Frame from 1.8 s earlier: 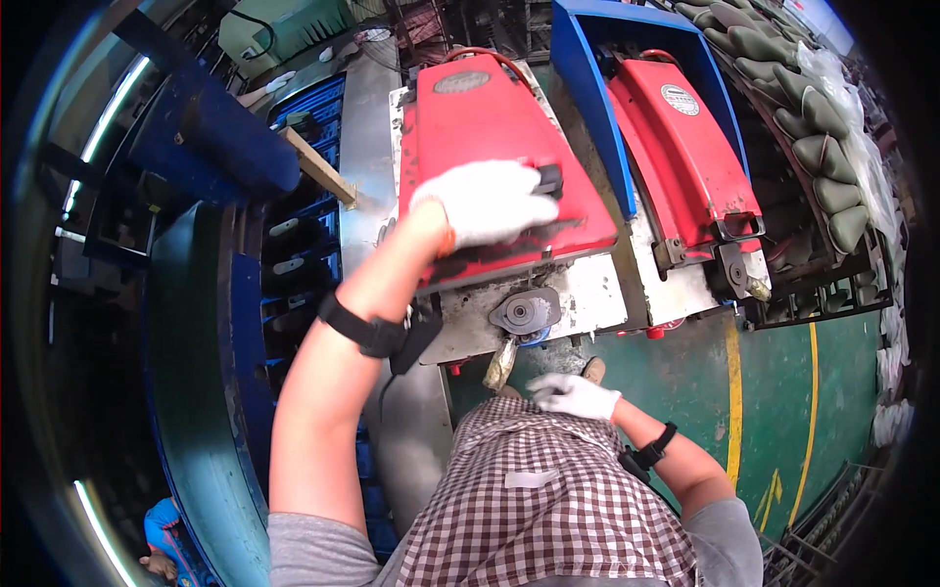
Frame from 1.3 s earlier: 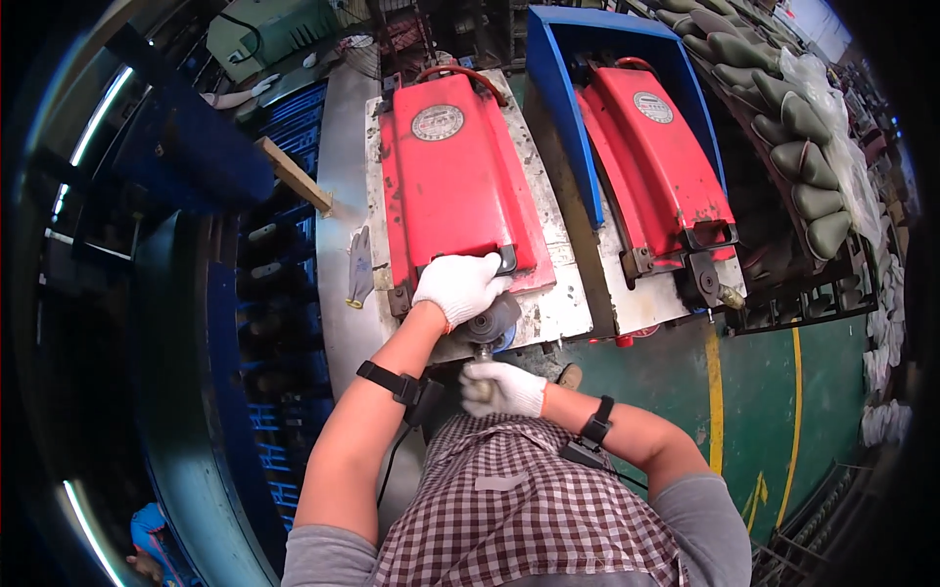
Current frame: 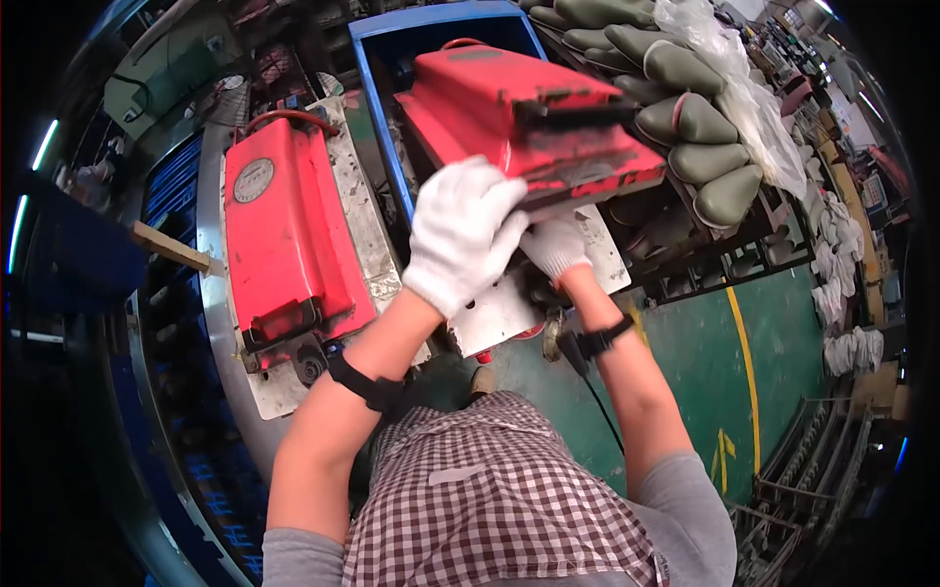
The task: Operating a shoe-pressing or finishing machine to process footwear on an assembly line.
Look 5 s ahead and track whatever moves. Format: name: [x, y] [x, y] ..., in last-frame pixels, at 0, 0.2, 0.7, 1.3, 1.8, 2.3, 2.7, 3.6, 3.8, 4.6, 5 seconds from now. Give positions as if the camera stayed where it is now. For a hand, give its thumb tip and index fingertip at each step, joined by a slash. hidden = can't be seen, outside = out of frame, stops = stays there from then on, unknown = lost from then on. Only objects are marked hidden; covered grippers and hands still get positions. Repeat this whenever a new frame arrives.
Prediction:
red press lid with round badge: [521, 117] [574, 43] [546, 25] stops
black shoe on green last: hidden [496, 191] [441, 220] [221, 447] [222, 457] [209, 458] [209, 458] [209, 458] [209, 458] hidden hidden
black shoe on green last: hidden hidden hidden hidden hidden hidden hidden [245, 521] [257, 521] [486, 162] [508, 141]
left hand: [513, 228]/[518, 195] [521, 84]/[514, 54] [380, 265]/[352, 227] [240, 459]/[238, 449] [204, 455]/[217, 458] [274, 455]/[254, 455] [266, 480]/[262, 491] [232, 534]/[234, 519] [247, 535]/[251, 511] [385, 187]/[324, 129] outside
right hand: [510, 232]/[525, 199] [504, 201]/[526, 161] [513, 249]/[476, 248] [343, 378]/[320, 355] [360, 368]/[334, 349] [350, 358]/[338, 336] [361, 350]/[348, 325] [350, 359]/[339, 334] [346, 361]/[334, 337] [497, 180]/[518, 139] [489, 186]/[503, 154]

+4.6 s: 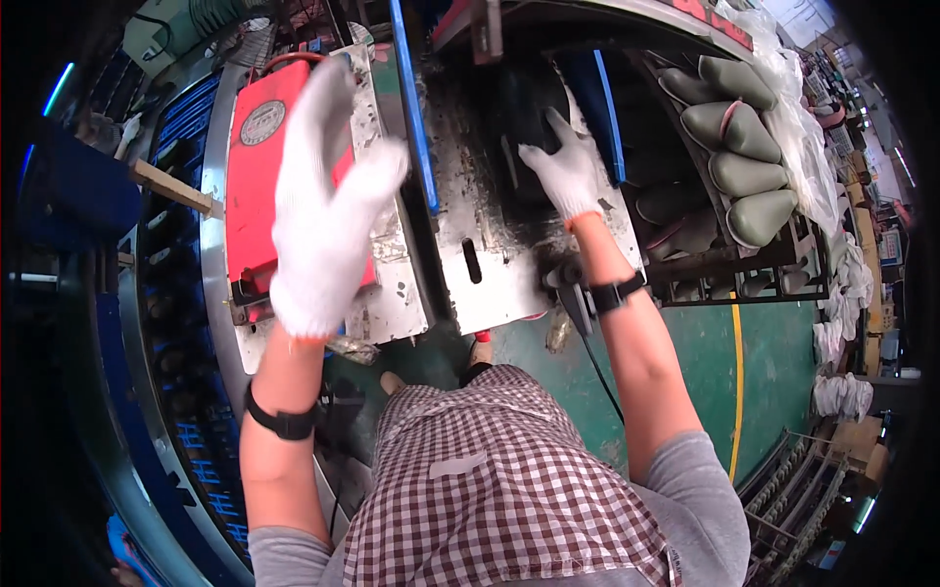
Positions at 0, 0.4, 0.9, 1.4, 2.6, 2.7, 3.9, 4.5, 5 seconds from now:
red press lid with round badge: [267, 176] [267, 176] [267, 176] [267, 176] [261, 194] [256, 195] [225, 208] [220, 215] [220, 220]
red press lid with round badge: [602, 12] [602, 12] [614, 74] [518, 146] [519, 136] stops
metal latch with taped handle: [564, 298] [564, 298] [564, 298] [573, 284] [578, 276] stops
black shoe on green last: [521, 132] [546, 112] [552, 163] hidden hidden hidden hidden hidden hidden
left hand: [395, 146]/[334, 74] outside [629, 41]/outside [533, 238]/[565, 221] [328, 289]/[305, 290] [330, 290]/[306, 289] [340, 285]/[326, 274] stops
right hand: [522, 153]/[550, 113] [511, 158]/[531, 126] [617, 216]/[615, 208] [583, 317]/[544, 319] [331, 347]/[345, 328] [330, 347]/[346, 328] [341, 337]/[351, 314] stops

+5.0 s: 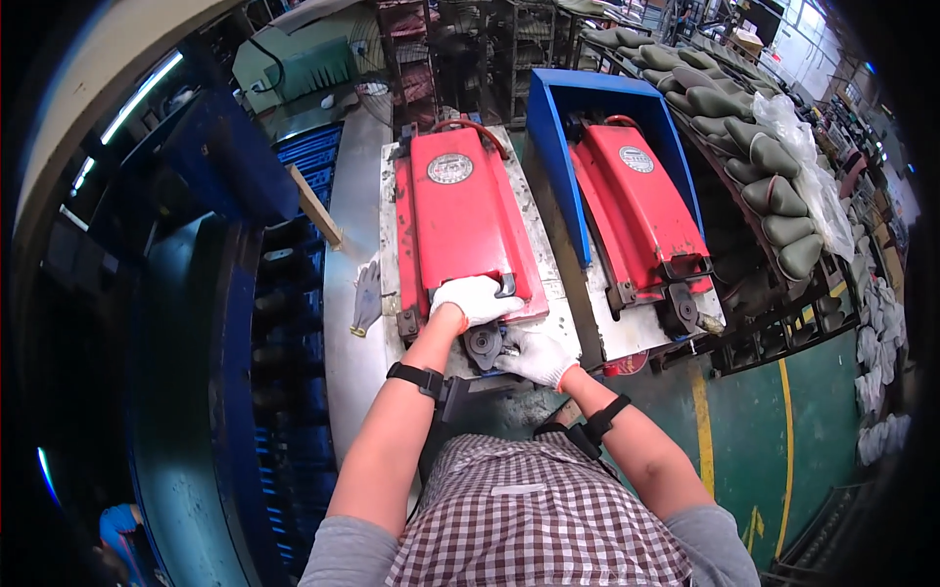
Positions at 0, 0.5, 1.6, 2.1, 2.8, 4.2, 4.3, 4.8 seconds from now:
red press lid with round badge: [466, 220] [463, 220] [466, 245] [466, 239] [461, 224] [477, 126] stops
black shoe on green last: hidden hidden hidden hidden hidden [317, 385] [310, 404] [278, 418]
left hand: [522, 305]/[491, 303] [524, 308]/[491, 305] [524, 306]/[498, 299] [521, 307]/[496, 298] [525, 296]/[497, 293] [318, 409]/[331, 390] [304, 414]/[315, 404] [261, 433]/[271, 438]
right hand: [496, 361]/[506, 348] [498, 365]/[508, 348] [502, 363]/[510, 349] [475, 366]/[471, 395] [459, 369]/[447, 387] [436, 369]/[422, 335] [469, 343]/[460, 315] [500, 338]/[493, 317]

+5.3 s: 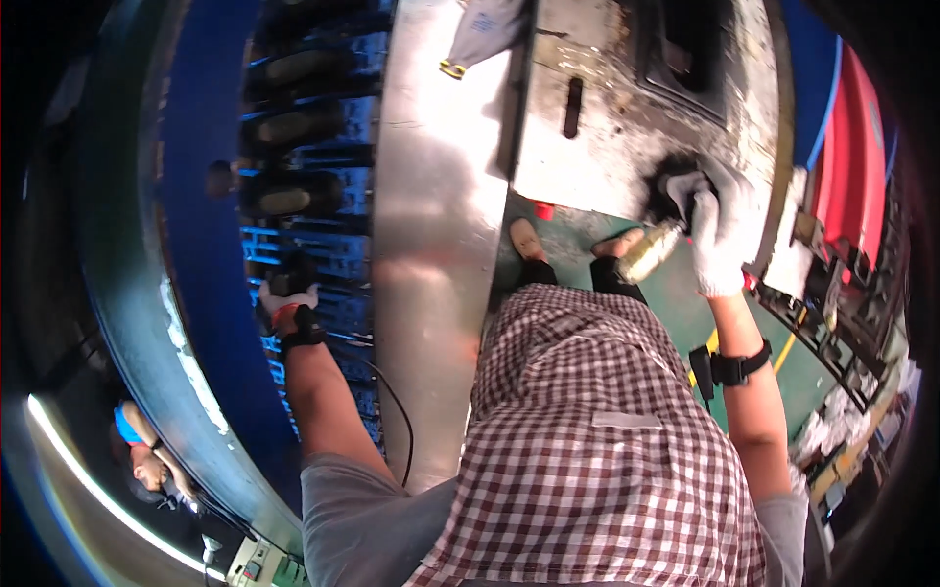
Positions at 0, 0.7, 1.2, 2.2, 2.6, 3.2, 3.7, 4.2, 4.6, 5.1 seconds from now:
red press lid with round badge: hidden hidden hidden [788, 19] [706, 11] [714, 13] [713, 23] stops
red press lid with round badge: [852, 161] [852, 161] [852, 161] [852, 161] [852, 161] [852, 161] [849, 160] [890, 181] hidden hidden
metal latch with taped handle: [676, 213] [676, 213] [676, 213] [676, 213] [679, 212] [709, 200] stops
metal latch with taped handle: [833, 291] [833, 291] [833, 291] [833, 291] [833, 291] [833, 291] [812, 291] [824, 302] stops
black shoe on green last: hidden hidden hidden hidden hidden hidden hidden hidden [866, 187] [813, 189]
black shoe on green last: [291, 276] [499, 182] [700, 5] hidden hidden hidden hidden hidden hidden hidden
left hand: [265, 274]/[278, 265] [448, 285]/[464, 200] unknown
right hand: [708, 192]/[710, 159] [559, 289]/[559, 156] [682, 3]/outside [681, 265]/[673, 255] [650, 214]/[601, 195] [812, 269]/[810, 263] [782, 311]/[795, 301] [831, 210]/[850, 199] [865, 200]/[853, 184] [797, 293]/[788, 201]

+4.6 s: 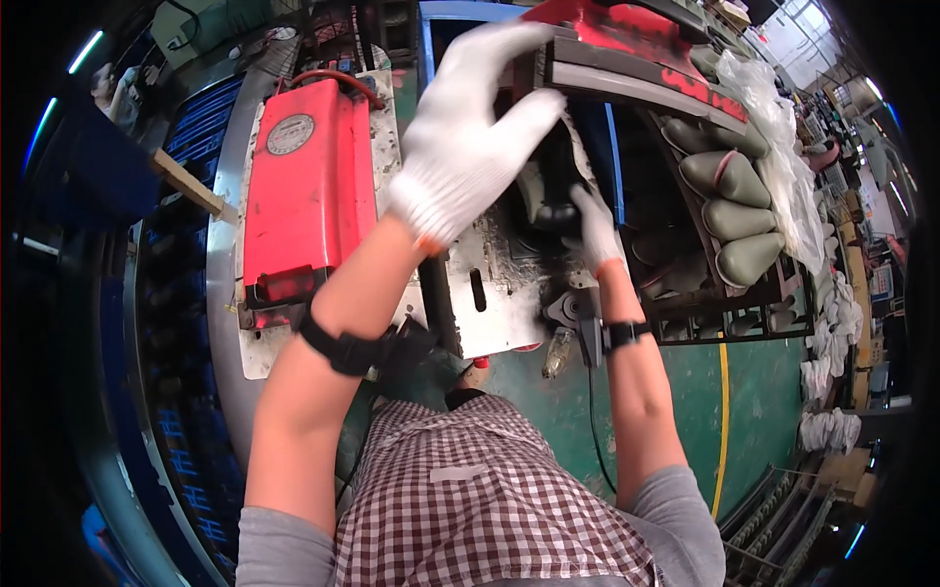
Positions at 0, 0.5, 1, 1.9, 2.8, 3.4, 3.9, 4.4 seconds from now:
red press lid with round badge: [632, 51] [523, 58] stops
black shoe on green last: [546, 176] [251, 316] [205, 421] [175, 416] stops
left hand: [537, 102]/[523, 46] [309, 375]/[312, 320] [197, 417]/[206, 414] [261, 426]/[237, 428] [254, 421]/[236, 425] [249, 423]/[233, 426] stops
right hand: [566, 185]/[564, 182] [369, 364]/[359, 300] [361, 344]/[342, 324] [368, 337]/[357, 315] [354, 334]/[352, 310] stops

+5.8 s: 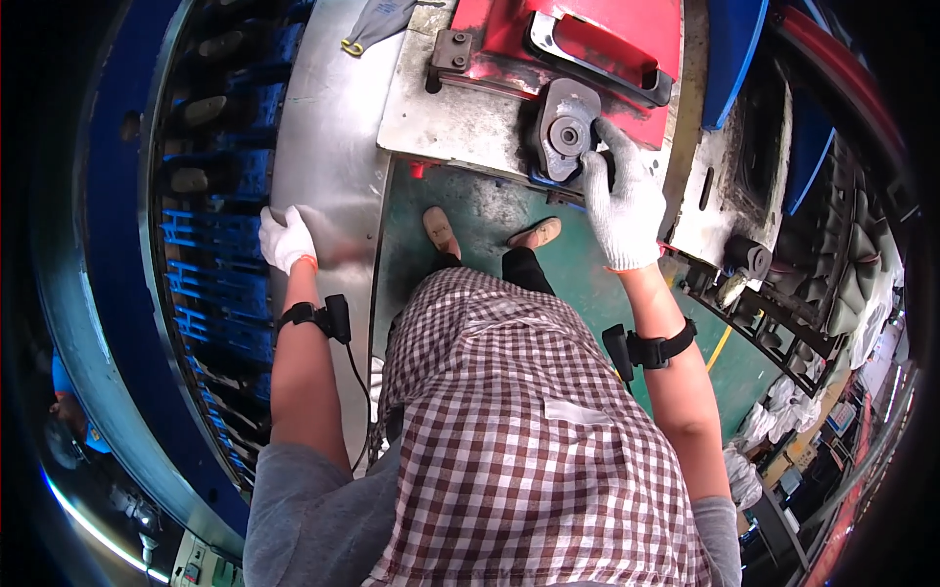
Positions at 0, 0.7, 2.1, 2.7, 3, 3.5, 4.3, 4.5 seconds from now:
red press lid with round badge: [844, 88] [844, 88] [844, 88] [844, 88] [844, 88] [849, 90] [723, 93] [719, 94]
black shoe on green last: hidden [208, 280] [276, 247] [786, 177] [775, 129] [768, 114] hidden hidden
left hand: [289, 205]/[263, 208] [241, 242]/[234, 262] [264, 298]/[287, 239] [845, 224]/[830, 93] unknown
right hand: [591, 154]/[602, 126] [607, 158]/[615, 130] [590, 163]/[597, 129] [792, 222]/[790, 177] [766, 139]/[789, 126] [749, 136]/[773, 124] [727, 280]/[701, 264] [736, 289]/[718, 282]

